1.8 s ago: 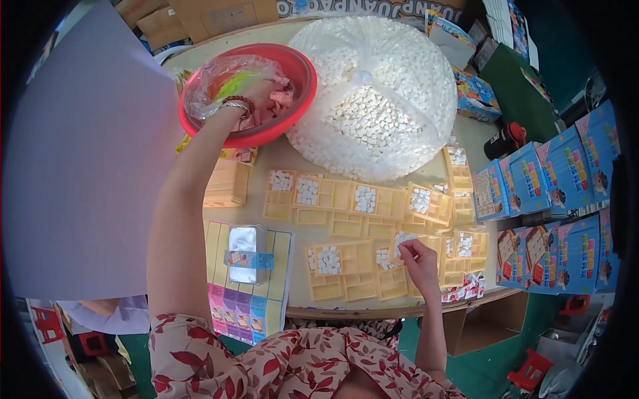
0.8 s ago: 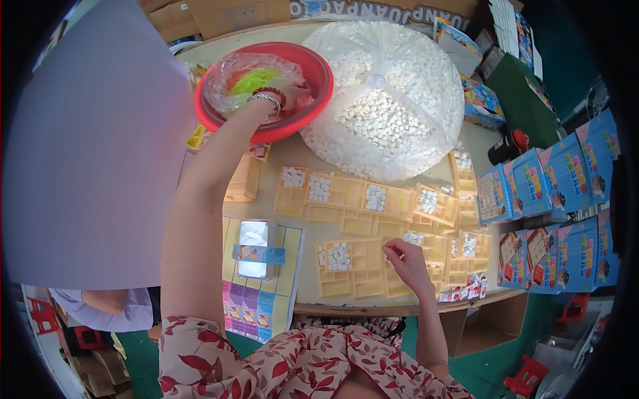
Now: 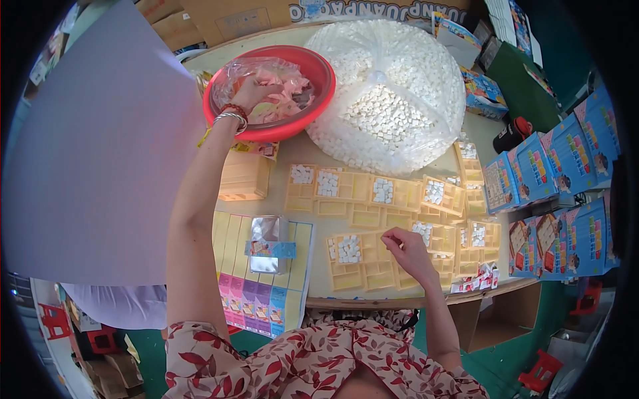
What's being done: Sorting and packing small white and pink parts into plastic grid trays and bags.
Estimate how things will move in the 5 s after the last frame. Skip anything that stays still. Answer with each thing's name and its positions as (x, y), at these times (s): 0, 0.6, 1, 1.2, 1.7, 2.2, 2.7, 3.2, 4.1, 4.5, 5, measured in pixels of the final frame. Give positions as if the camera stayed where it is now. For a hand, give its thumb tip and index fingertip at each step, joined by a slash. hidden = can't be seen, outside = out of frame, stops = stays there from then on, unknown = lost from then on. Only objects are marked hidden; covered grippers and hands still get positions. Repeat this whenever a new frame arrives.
bunch of pink packets: (270, 82) (293, 182) (292, 243) (285, 245) (289, 242) (288, 241) (292, 239) (293, 241) (311, 256) (310, 264) (312, 267)
small pink packet: hidden (321, 171) (318, 190) (299, 196) (307, 195) (304, 198) (299, 202) (295, 206) stops
left hand: (282, 87)/(283, 84) (312, 187)/(309, 189) (301, 240)/(302, 242) (297, 244)/(300, 242) (298, 238)/(303, 234) (298, 238)/(302, 232) (300, 236)/(302, 233) (304, 235)/(305, 240) (322, 252)/(320, 255) (322, 260)/(322, 265) (321, 262)/(323, 262)
right hand: (387, 239)/(387, 238) (326, 180)/(322, 164) (316, 195)/(316, 192) (301, 201)/(298, 193) (314, 198)/(311, 190) (305, 202)/(307, 197) (312, 201)/(305, 199) (317, 222)/(317, 222) (345, 202)/(347, 204) (343, 202)/(349, 203) (322, 198)/(332, 200)

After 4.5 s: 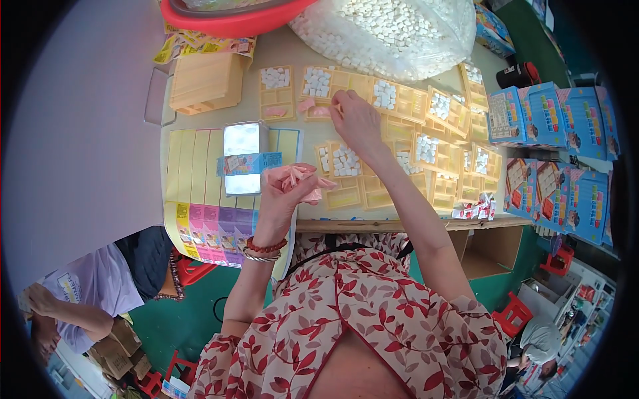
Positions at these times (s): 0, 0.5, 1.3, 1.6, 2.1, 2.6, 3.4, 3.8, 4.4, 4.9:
bunch of pink packets: (302, 182) (304, 185) (340, 168) (348, 182) (336, 169) (358, 190) (373, 192) (387, 196) (362, 192) (372, 196)
small pink packet: (307, 104) (304, 106) hidden hidden (367, 126) stops
left hand: (316, 175)/(316, 181) (316, 178)/(317, 179) (355, 167)/(356, 164) (362, 182)/(362, 178) (346, 165)/(346, 162) (370, 189)/(370, 186) (380, 184)/(378, 186) (400, 192)/(398, 192) (374, 182)/(374, 184) (383, 190)/(384, 187)
right hand: (334, 107)/(341, 108) (307, 102)/(319, 105) (356, 137)/(356, 134) (334, 149)/(334, 144) (360, 86)/(368, 84) (369, 144)/(368, 142) (380, 177)/(380, 174) (394, 176)/(396, 176) (410, 129)/(413, 128) (389, 171)/(391, 171)

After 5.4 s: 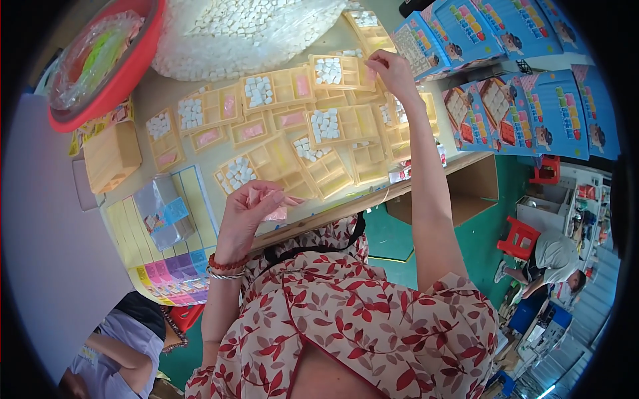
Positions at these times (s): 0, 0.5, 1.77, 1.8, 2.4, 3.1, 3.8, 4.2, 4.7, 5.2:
bunch of pink packets: (270, 203) (268, 195) (251, 213) (251, 214) (275, 221) (255, 220) (238, 229) (241, 229) (239, 228) (233, 234)
small pink packet: hidden (291, 184) (362, 119) stops
small pink packet: hidden hidden (382, 157) (379, 163) (371, 170) stops
small pink packet: hidden hidden hidden hidden (294, 210) (332, 179) stops
small pink packet: hidden hidden hidden hidden hidden (278, 210) (301, 190) (295, 188) stops
small pink packet: hidden hidden hidden hidden hidden hidden hidden (301, 197) (291, 164) (281, 155)
left hand: (279, 194)/(281, 191) (269, 181)/(273, 177) (249, 198)/(253, 193) (250, 198)/(254, 193) (277, 205)/(282, 201) (249, 205)/(256, 198) (229, 216)/(235, 208) (238, 218)/(240, 207) (238, 217)/(239, 206) (231, 223)/(231, 213)
right hand: (371, 62)/(372, 61) (296, 185)/(290, 180) (394, 149)/(393, 148) (391, 155)/(391, 155) (304, 207)/(300, 204) (297, 210)/(292, 203) (308, 195)/(307, 191) (302, 201)/(305, 204) (302, 166)/(303, 162) (297, 179)/(306, 173)

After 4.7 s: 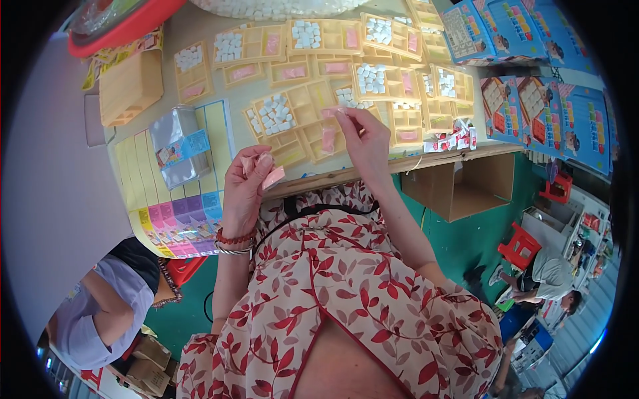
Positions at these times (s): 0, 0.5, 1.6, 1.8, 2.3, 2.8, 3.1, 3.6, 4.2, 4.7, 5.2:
bunch of pink packets: (264, 172) (255, 177) (239, 175) (236, 175) (261, 169) (351, 127) (384, 132) hidden hidden hidden hidden
small pink packet: (330, 113) (322, 101) stops
small pink packet: hidden hidden hidden hidden hidden hidden hidden (417, 136) (456, 90) (467, 89) (467, 89)
left hand: (265, 159)/(267, 148) (256, 165)/(257, 155) (251, 163)/(247, 152) (247, 162)/(248, 153) (263, 153)/(271, 150) (368, 120)/(372, 124) (395, 111)/(406, 135) (417, 163)/(413, 171) (405, 113)/(405, 126) (417, 121)/(418, 127) (415, 113)/(414, 107)
right hand: (341, 117)/(342, 113) (334, 130)/(344, 125) (291, 161)/(296, 165) (294, 153)/(303, 162) (297, 165)/(307, 167) (435, 133)/(432, 130) (447, 122)/(448, 118) (438, 130)/(434, 129) (457, 97)/(458, 91) (466, 125)/(461, 125) (433, 126)/(432, 116)

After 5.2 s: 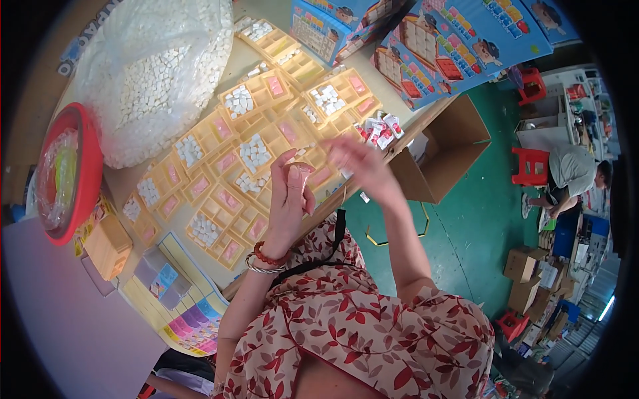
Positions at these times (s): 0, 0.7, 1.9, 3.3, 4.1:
left hand: (297, 166)/(302, 153) (258, 171)/(252, 150) (208, 223)/(206, 207) (184, 264)/(185, 251) (147, 218)/(145, 196)
right hand: (335, 155)/(332, 144) (325, 67)/(330, 67) (291, 38)/(293, 34) (98, 161)/(95, 152) (125, 194)/(133, 184)

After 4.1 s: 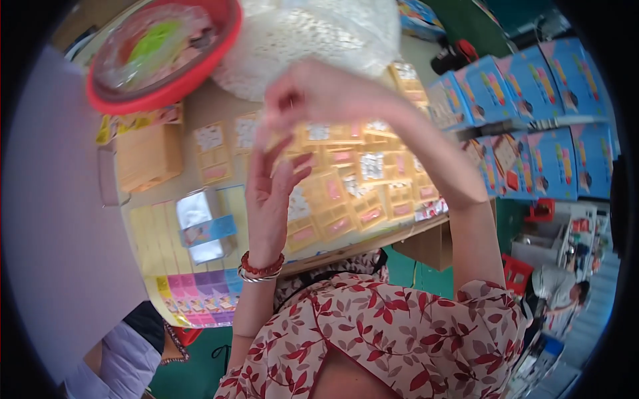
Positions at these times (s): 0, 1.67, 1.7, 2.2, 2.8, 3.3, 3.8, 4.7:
left hand: (288, 161)/(282, 138) (387, 199)/(390, 204) (388, 200)/(391, 203) (377, 208)/(378, 206) (374, 211)/(375, 207) (348, 213)/(352, 206) (129, 162)/(135, 150) (112, 93)/(101, 100)
right hand: (278, 121)/(288, 119) (404, 182)/(396, 176) (414, 171)/(406, 164) (411, 132)/(415, 133) (402, 139)/(410, 140) (403, 133)/(411, 134) (325, 191)/(329, 187) (285, 47)/(283, 49)

